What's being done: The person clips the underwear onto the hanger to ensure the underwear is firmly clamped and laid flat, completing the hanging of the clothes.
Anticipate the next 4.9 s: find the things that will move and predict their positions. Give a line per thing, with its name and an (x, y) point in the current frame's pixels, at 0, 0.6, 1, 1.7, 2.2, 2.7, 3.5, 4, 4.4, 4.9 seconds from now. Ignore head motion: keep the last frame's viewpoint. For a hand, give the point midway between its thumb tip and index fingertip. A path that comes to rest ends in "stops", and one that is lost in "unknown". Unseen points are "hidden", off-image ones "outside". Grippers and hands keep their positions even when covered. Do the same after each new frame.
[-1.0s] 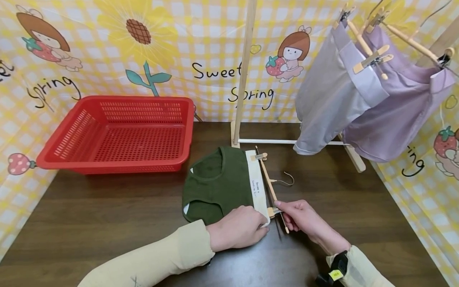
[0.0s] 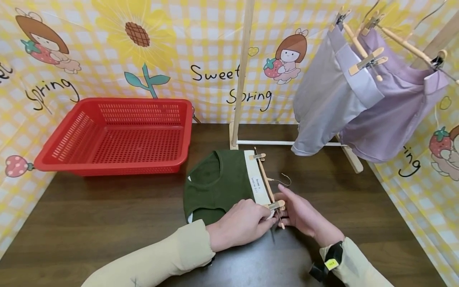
dark green underwear: (224, 187) (225, 197) (233, 204) (235, 203) (234, 202) (243, 189) (273, 140) (284, 80) (286, 73) hidden
wooden clip hanger: (268, 187) (267, 186) (268, 188) (266, 185) (265, 184) (268, 167) (279, 99) (305, 33) (300, 24) hidden
left hand: (258, 222) (259, 228) (261, 211) (237, 99) (237, 69) stops
right hand: (263, 192) (255, 177) (254, 180) (255, 177) (255, 179) (257, 158) (270, 101) (296, 32) (292, 25) unknown

